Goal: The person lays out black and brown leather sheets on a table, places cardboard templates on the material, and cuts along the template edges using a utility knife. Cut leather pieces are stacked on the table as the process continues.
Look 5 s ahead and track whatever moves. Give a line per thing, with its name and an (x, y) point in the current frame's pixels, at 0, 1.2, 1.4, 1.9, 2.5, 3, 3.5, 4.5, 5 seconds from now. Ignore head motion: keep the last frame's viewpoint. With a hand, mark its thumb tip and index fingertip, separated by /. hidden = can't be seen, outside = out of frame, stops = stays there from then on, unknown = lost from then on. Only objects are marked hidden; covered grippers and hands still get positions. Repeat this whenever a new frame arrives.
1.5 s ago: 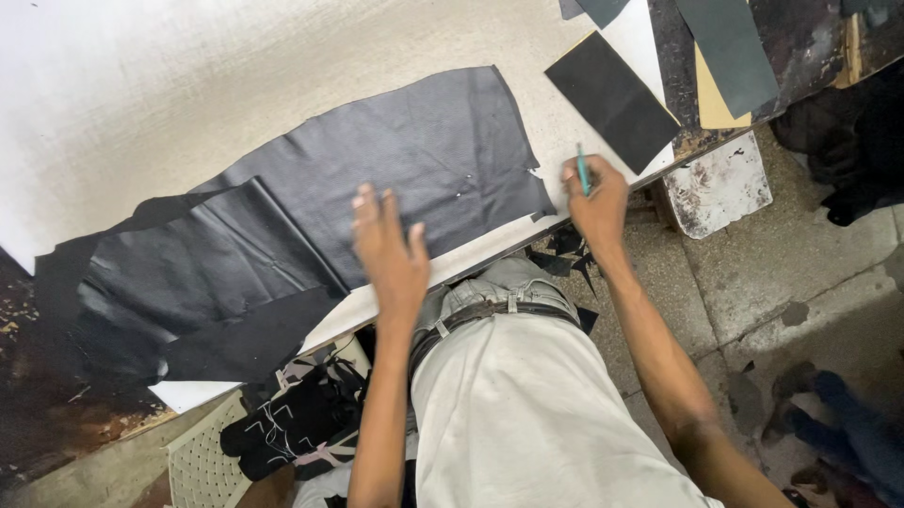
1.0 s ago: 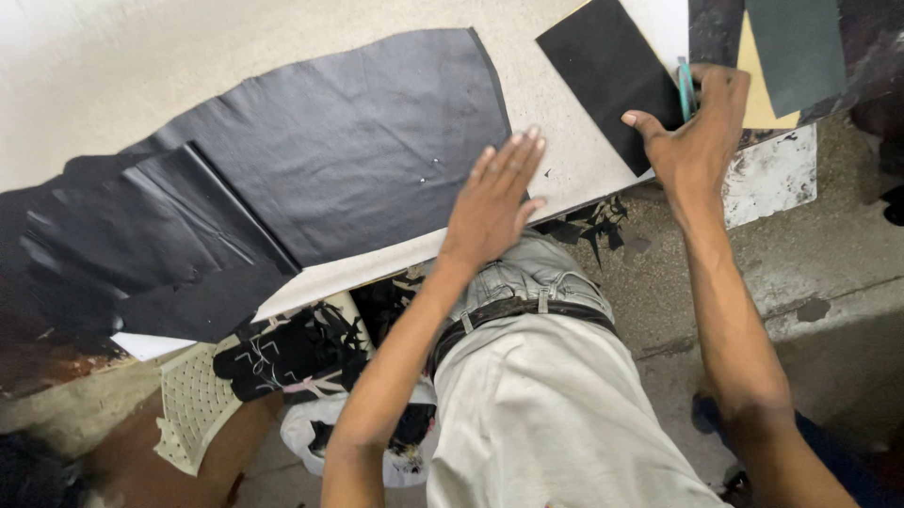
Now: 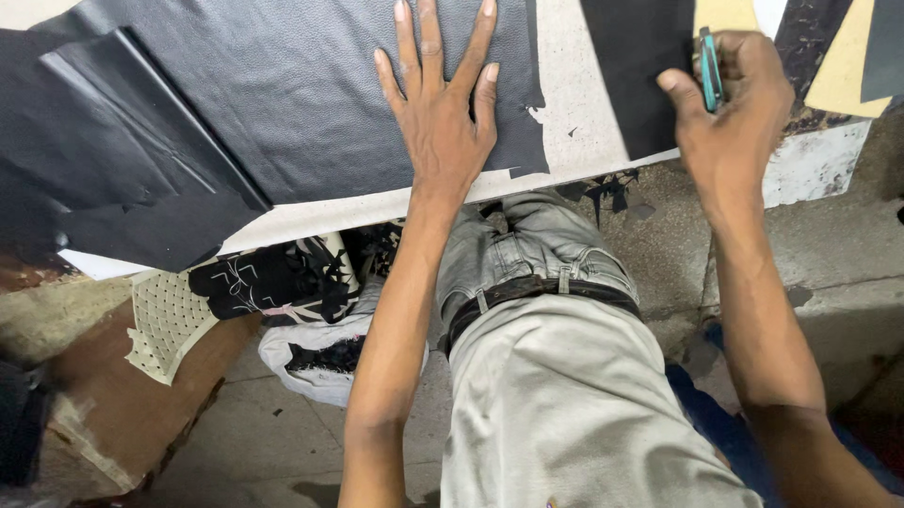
teal utility knife: (709, 68) (638, 82) (571, 76) (576, 156) (579, 162) outside outside (548, 192) (599, 272)
tan cardboard template with hole: (723, 20) (569, 48) (490, 34) (502, 47) (494, 60) (502, 69) (501, 74) (478, 60) (483, 51)
black rectangular leather piece: (643, 59) (683, 56) stops
left hand: (492, 72)/(493, 19) (460, 159)/(452, 123) (474, 167)/(460, 127) (484, 174)/(474, 142) (471, 170)/(466, 139) (526, 146)/(518, 17) (528, 161)/outside (517, 147)/outside (514, 132)/outside
right hand: (666, 90)/(704, 76) (602, 68)/(605, 64) (542, 78)/(554, 52) (534, 163)/(545, 130) (547, 160)/(552, 132) outside outside (542, 207)/(552, 184) (597, 271)/(588, 260)

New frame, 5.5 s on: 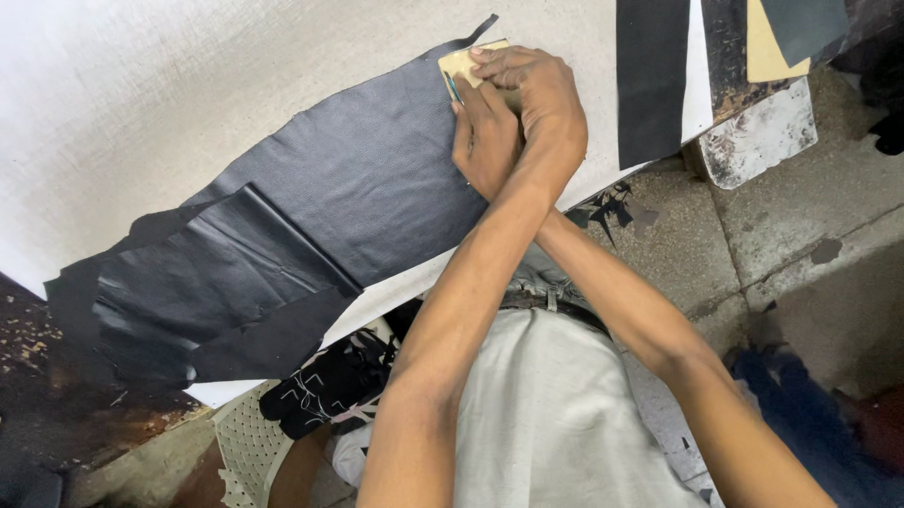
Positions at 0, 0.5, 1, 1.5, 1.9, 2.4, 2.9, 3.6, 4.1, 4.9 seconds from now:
teal utility knife: (452, 87) (523, 114) (593, 139) (662, 164) (689, 77) (634, 74) (557, 100) (583, 142) outside outside
tan cardboard template with hole: (487, 106) (493, 95) (521, 131) (512, 119) (497, 129) (359, 238) (359, 238) (359, 238) (357, 248) (344, 278)
black rectangular leather piece: (653, 71) (653, 71) (653, 71) (653, 71) (651, 71) (590, 93) (498, 130) (531, 128) outside outside
black rectangular leather piece: hidden hidden hidden hidden (506, 116) (506, 116) (506, 116) (522, 137) outside outside
left hand: (499, 105)/(498, 64) (510, 89)/(507, 54) (518, 160)/(491, 65) (506, 152)/(484, 42) (489, 121)/(453, 45) (476, 289)/(501, 269) outside outside (346, 276)/(360, 197) (342, 257)/(318, 243)
right hand: (458, 114)/(456, 90) (478, 152)/(472, 127) (555, 238)/(531, 210) (608, 194)/(572, 170) (652, 89)/(684, 75) (603, 90)/(622, 86) (517, 115)/(544, 107) (557, 107)/(549, 118) outside outside

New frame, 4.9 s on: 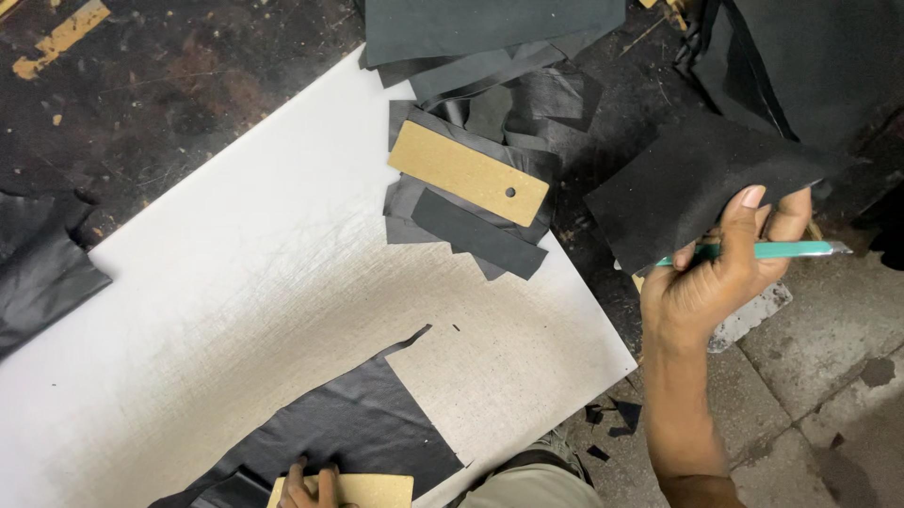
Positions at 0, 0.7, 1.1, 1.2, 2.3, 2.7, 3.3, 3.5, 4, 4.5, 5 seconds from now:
teal utility knife: (756, 251) (497, 112) (600, 41) (612, 9) outside (592, 0) outside (509, 13) (553, 33) (424, 39) outside
tan cardboard template with hole: (346, 494) (371, 456) (384, 437) (382, 410) hidden hidden hidden hidden hidden hidden hidden
black rectangular leather piece: (699, 190) outside outside outside outside outside outside outside outside hidden hidden
black rectangular leather piece: (699, 195) outside outside outside outside outside hidden hidden hidden hidden hidden
stack of dark grey leather panels: (487, 28) (487, 28) (487, 28) (487, 28) outside outside outside outside outside outside outside
left hand: (343, 474)/(324, 459) (323, 446)/(313, 437) (331, 428)/(326, 418) (346, 395)/(340, 383) (484, 50)/(458, 24) (484, 38)/(461, 2) (403, 66)/(412, 54) (347, 56)/(370, 54) (342, 60)/(358, 51) (339, 65)/(364, 46) (387, 60)/(398, 79)
right hand: (754, 188)/(763, 162) (470, 97)/(457, 94) (557, 50)/(576, 34) (570, 15)/outside outside (554, 4)/outside outside outside (503, 24)/(527, 19) (411, 37)/(403, 19) (517, 13)/outside

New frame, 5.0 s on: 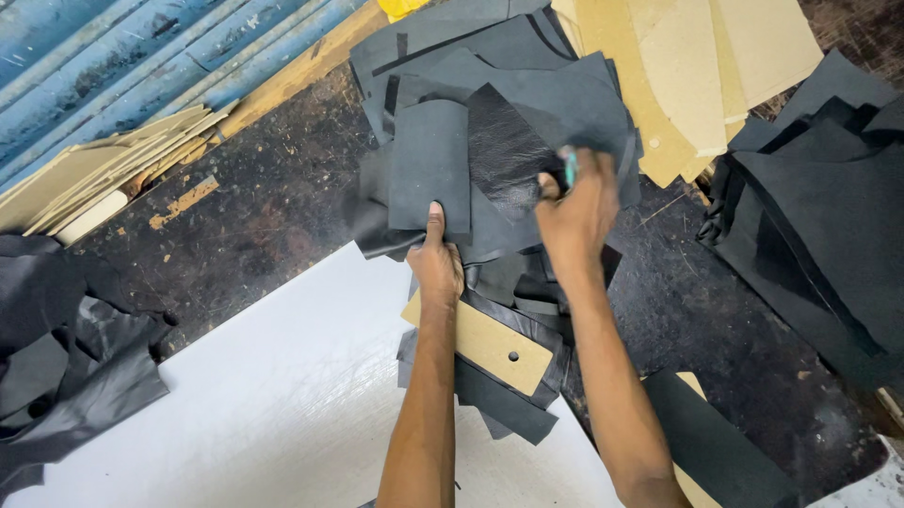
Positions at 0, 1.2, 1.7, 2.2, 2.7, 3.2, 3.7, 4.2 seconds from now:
teal utility knife: (569, 169) (583, 258) (566, 265) (564, 263) (456, 197) (603, 179) (584, 145) (383, 188)
stack of dark grey leather panels: (431, 167) (483, 158) (482, 160) (480, 159) (463, 119) (448, 155) (448, 147) (422, 138)
left hand: (432, 209)/(442, 223) (449, 202)/(437, 204) (448, 202)/(449, 209) (448, 203)/(432, 203) (475, 231)/(467, 215) (421, 208)/(455, 221) (444, 209)/(445, 215) (437, 236)/(451, 236)
right hand: (544, 183)/(562, 162) (556, 227)/(582, 227) (533, 236)/(564, 233) (538, 221)/(563, 224) (454, 208)/(436, 181) (566, 163)/(592, 163) (550, 137)/(569, 134) (374, 184)/(374, 174)

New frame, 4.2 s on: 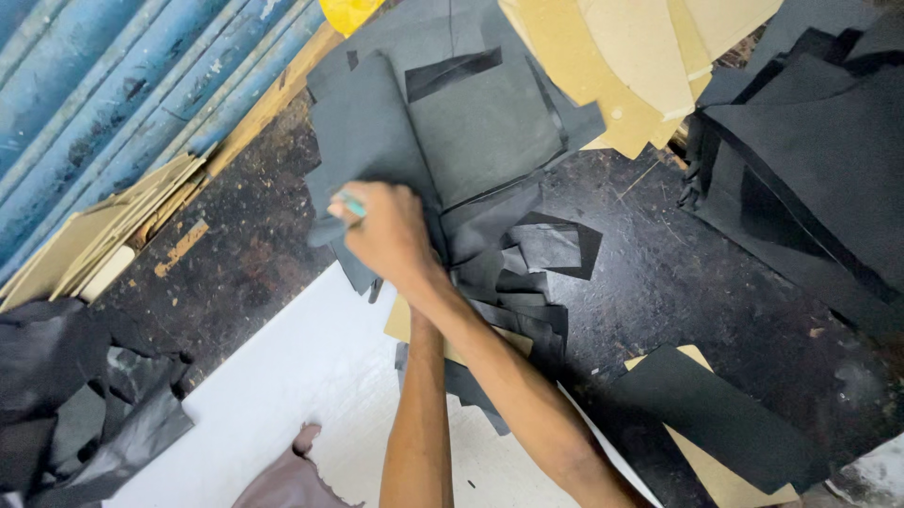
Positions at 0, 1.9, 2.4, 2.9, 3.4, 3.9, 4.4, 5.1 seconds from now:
teal utility knife: (352, 206) (511, 145) (386, 168) (638, 385) hidden hidden hidden hidden
stack of dark grey leather panels: (388, 148) (414, 168) (387, 150) (423, 167) hidden hidden hidden hidden
left hand: (423, 241)/(442, 237) (425, 189)/(426, 193) (456, 209)/(438, 206) (503, 191)/(481, 129) (479, 425)/(465, 404) outside outside outside
right hand: (342, 204)/(341, 193) (495, 109)/(539, 86) (374, 169)/(376, 152) (634, 305)/(632, 297) (520, 324)/(522, 323) outside outside/(472, 505) outside

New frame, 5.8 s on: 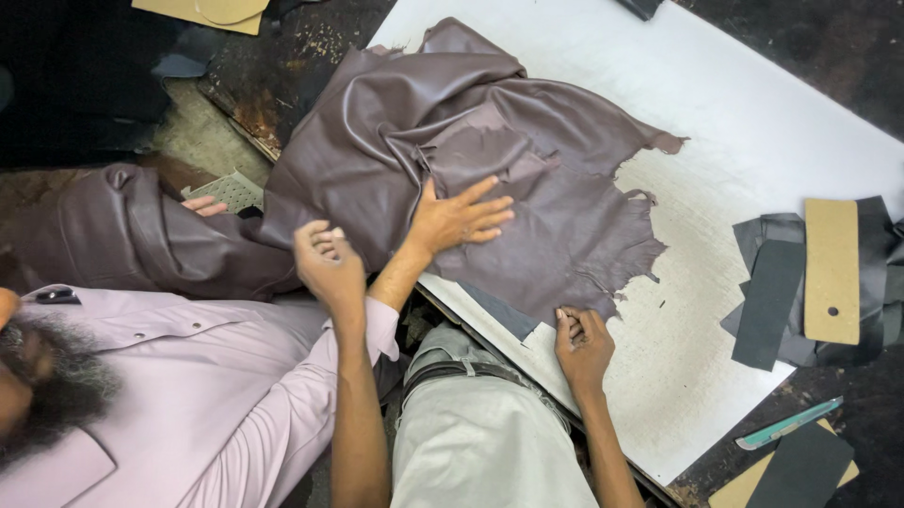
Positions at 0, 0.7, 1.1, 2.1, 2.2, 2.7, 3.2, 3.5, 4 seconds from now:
large brown leather hide: (438, 148) (438, 148) (438, 148) (438, 148) (438, 148) (438, 148) (438, 148) (467, 165) (472, 162)
smaller ragged brown leather piece: (572, 247) (572, 247) (572, 247) (572, 247) (572, 247) (572, 247) (572, 247) (551, 237) (599, 302)
left hand: (341, 236)/(330, 227) (380, 111)/(424, 95) (409, 86)/(456, 56) (457, 135)/(485, 125) (480, 171)/(499, 156) (344, 283)/(345, 261) (350, 209)/(355, 197) (326, 188)/(307, 163) (342, 156)/(330, 150)
right hand: (560, 313)/(562, 311) (583, 319)/(587, 309) (582, 316)/(586, 309) (587, 317)/(590, 310) (588, 318)/(590, 311) (586, 319)/(590, 315) (573, 299)/(586, 301) (553, 296)/(590, 293) (706, 407)/(717, 415)

